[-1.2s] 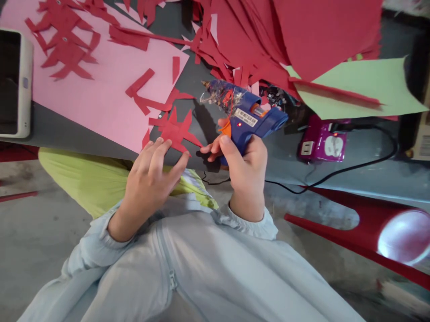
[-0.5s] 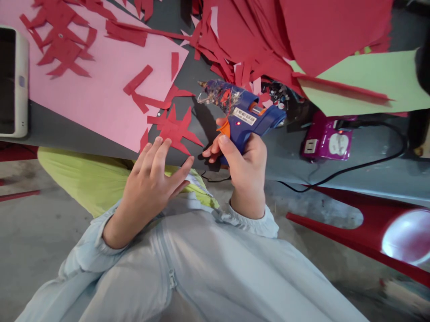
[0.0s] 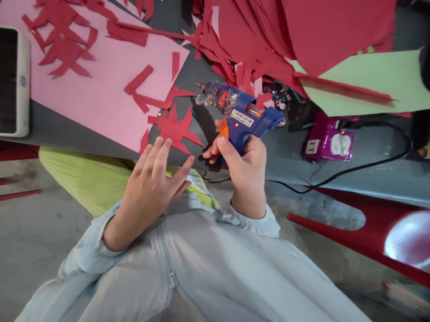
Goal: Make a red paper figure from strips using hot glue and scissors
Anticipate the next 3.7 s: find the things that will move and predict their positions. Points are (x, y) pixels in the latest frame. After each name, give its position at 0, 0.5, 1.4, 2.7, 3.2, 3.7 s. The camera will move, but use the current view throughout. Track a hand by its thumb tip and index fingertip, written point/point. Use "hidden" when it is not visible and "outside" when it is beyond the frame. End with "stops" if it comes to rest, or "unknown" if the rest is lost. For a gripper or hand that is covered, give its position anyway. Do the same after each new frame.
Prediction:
blue hot glue gun: (239, 113) (238, 113) (239, 114) (261, 109) (261, 110) (257, 111)
left hand: (185, 180)/(193, 159) (183, 178)/(191, 154) (195, 167)/(191, 144) (164, 139)/(162, 139) (151, 133)/(147, 118) (169, 145)/(175, 136)
right hand: (218, 135)/(215, 130) (217, 136)/(214, 130) (217, 137)/(216, 132) (235, 132)/(226, 119) (235, 134)/(225, 123) (230, 136)/(223, 126)

